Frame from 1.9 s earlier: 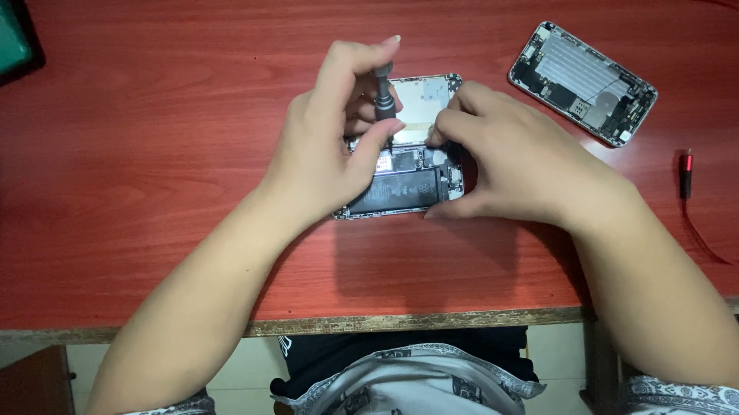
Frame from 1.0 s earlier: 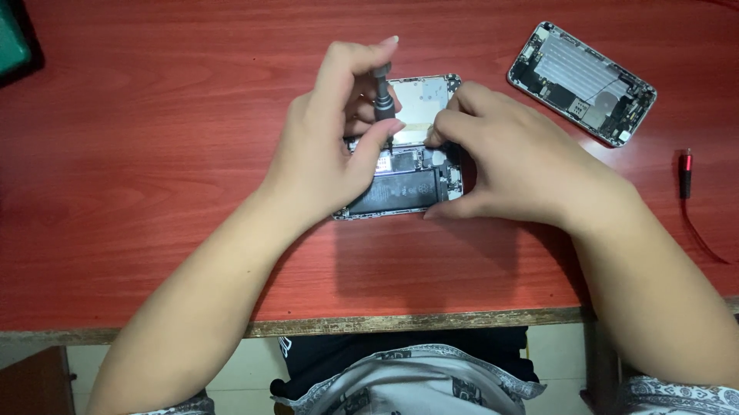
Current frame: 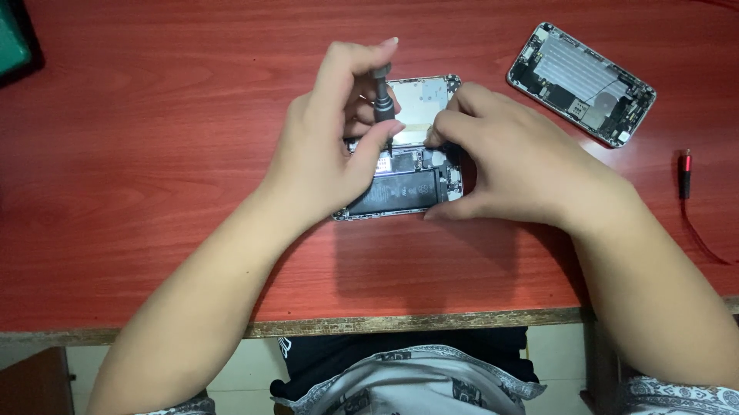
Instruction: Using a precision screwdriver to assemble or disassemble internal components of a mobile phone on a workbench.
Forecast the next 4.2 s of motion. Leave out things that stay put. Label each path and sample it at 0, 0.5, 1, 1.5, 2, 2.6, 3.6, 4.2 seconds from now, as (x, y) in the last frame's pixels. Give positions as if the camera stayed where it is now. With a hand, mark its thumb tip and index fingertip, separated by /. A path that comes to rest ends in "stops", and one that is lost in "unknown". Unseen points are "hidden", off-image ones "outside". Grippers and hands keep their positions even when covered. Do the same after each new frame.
gray precision screwdriver: (383, 105) (384, 106) (382, 100) (380, 97) (412, 116) (408, 113) (420, 119) (389, 85)
left hand: (395, 128)/(391, 51) (396, 127)/(390, 53) (399, 123)/(381, 42) (405, 119)/(362, 37) (421, 138)/(422, 69) (420, 134)/(418, 63) (415, 145)/(441, 80) (408, 110)/(372, 25)
right hand: (435, 223)/(434, 148) (435, 223)/(435, 147) (421, 214)/(432, 145) (440, 141)/(438, 141) (453, 158)/(464, 159) (460, 157)/(461, 158) (457, 158)/(462, 158) (428, 142)/(433, 135)

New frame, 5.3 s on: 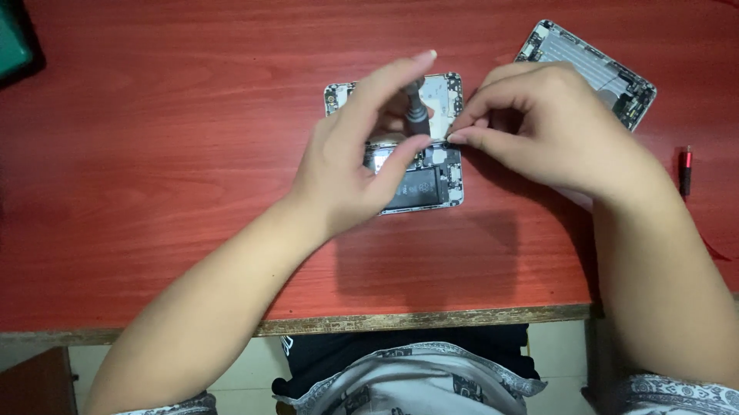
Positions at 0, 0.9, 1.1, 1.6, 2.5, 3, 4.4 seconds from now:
gray precision screwdriver: (417, 115) (436, 152) (432, 162) (443, 148) (408, 100) (397, 95) (447, 127)
left hand: (426, 140)/(425, 65) (420, 166)/(464, 123) (416, 176)/(468, 133) (424, 159)/(466, 120) (423, 130)/(394, 44) (419, 126)/(369, 38) (452, 155)/(454, 82)
right hand: (451, 138)/(454, 135) (457, 153)/(477, 155) (463, 154)/(488, 159) (466, 155)/(476, 160) (438, 157)/(440, 155) (430, 149)/(434, 151) (466, 147)/(473, 150)

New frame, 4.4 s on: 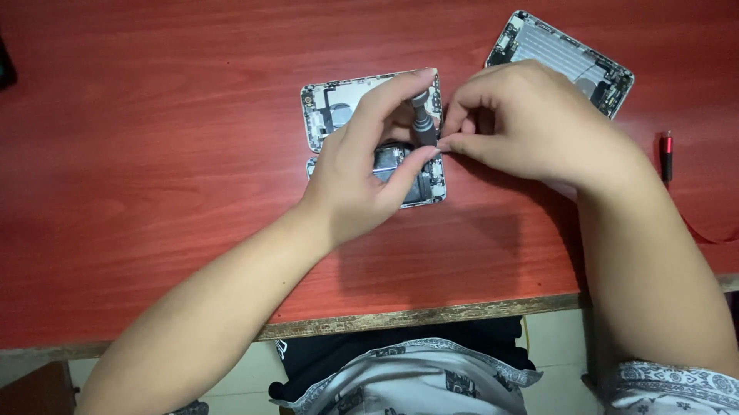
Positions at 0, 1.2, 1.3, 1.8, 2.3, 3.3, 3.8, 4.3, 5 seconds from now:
gray precision screwdriver: (424, 123) (448, 153) (444, 147) (431, 126) (437, 144) (429, 126) (428, 125) (429, 130) (429, 136)
left hand: (431, 151)/(427, 78) (438, 158)/(472, 128) (438, 158)/(464, 115) (434, 152)/(438, 86) (432, 159)/(454, 109) (435, 151)/(435, 85) (435, 150)/(437, 87) (437, 162)/(463, 130) (428, 155)/(432, 96)
right hand: (447, 143)/(455, 145) (460, 138)/(482, 149) (461, 142)/(479, 148) (448, 142)/(456, 144) (457, 140)/(478, 144) (451, 143)/(456, 145) (449, 143)/(459, 148) (461, 139)/(474, 151) (444, 147)/(467, 148)

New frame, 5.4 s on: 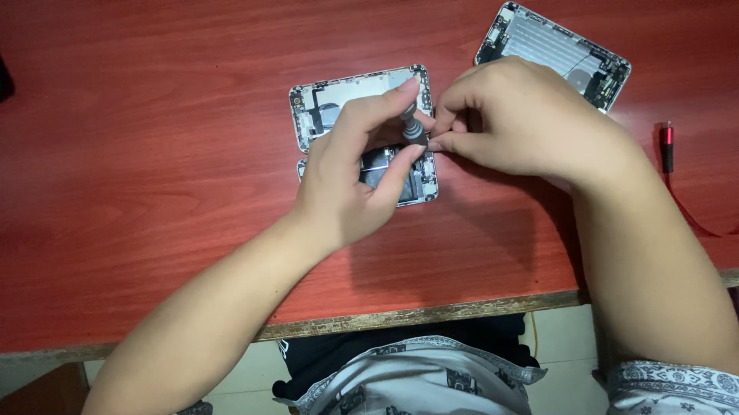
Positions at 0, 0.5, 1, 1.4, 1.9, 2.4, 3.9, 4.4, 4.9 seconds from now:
gray precision screwdriver: (413, 129) (417, 137) (421, 145) (418, 125) (417, 122) (418, 121) (416, 120) (417, 120) (372, 94)
left hand: (417, 151)/(411, 85) (394, 177)/(457, 145) (393, 175)/(461, 146) (424, 150)/(427, 81) (424, 147)/(424, 81) (424, 145)/(426, 80) (423, 144)/(424, 78) (424, 147)/(424, 80) (394, 117)/(344, 40)
right hand: (437, 141)/(454, 143) (461, 138)/(452, 148) (469, 136)/(458, 150) (444, 140)/(451, 144) (440, 142)/(452, 144) (441, 141)/(453, 146) (436, 142)/(452, 146) (441, 140)/(453, 145) (406, 132)/(413, 130)

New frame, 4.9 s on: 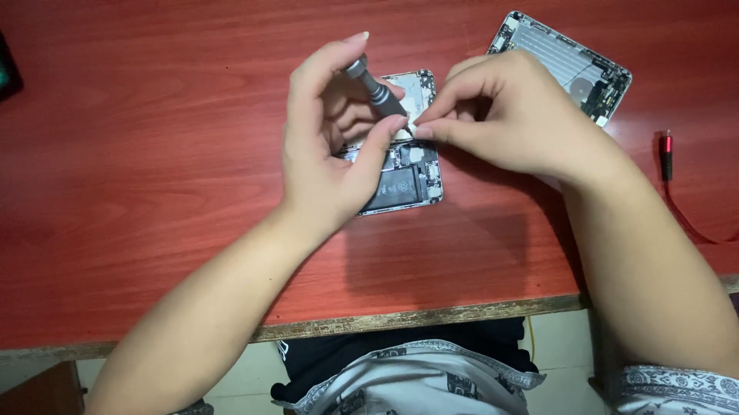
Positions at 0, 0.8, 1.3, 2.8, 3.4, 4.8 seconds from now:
gray precision screwdriver: (382, 97) (365, 93) (358, 92) (425, 179) (434, 155) hidden
left hand: (402, 120)/(356, 43) (394, 116)/(330, 44) (387, 114)/(317, 44) (406, 211)/(476, 189) (429, 174)/(452, 122) (395, 180)/(468, 170)
right hand: (412, 135)/(420, 134) (414, 124)/(420, 128) (404, 132)/(412, 130) (450, 142)/(450, 142) (463, 132)/(463, 142) (448, 141)/(455, 144)

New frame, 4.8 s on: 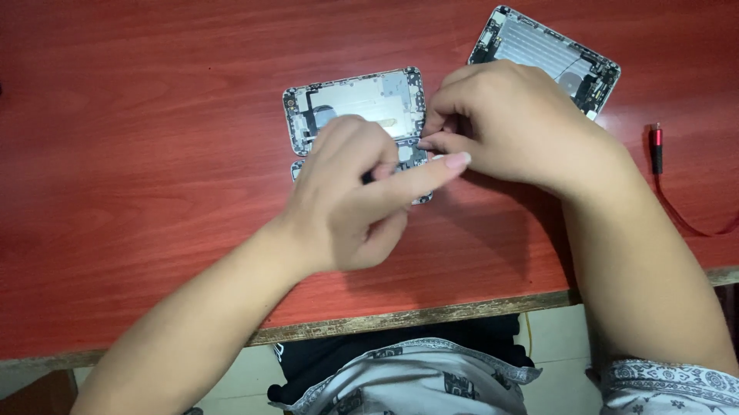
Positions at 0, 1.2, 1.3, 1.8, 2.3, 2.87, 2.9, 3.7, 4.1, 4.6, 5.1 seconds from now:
left hand: (383, 180)/(453, 169) (418, 164)/(420, 99) (415, 161)/(419, 98) (415, 158)/(418, 96) (415, 164)/(422, 103) (415, 160)/(419, 98) (416, 159)/(419, 98) (416, 155)/(415, 96) stops

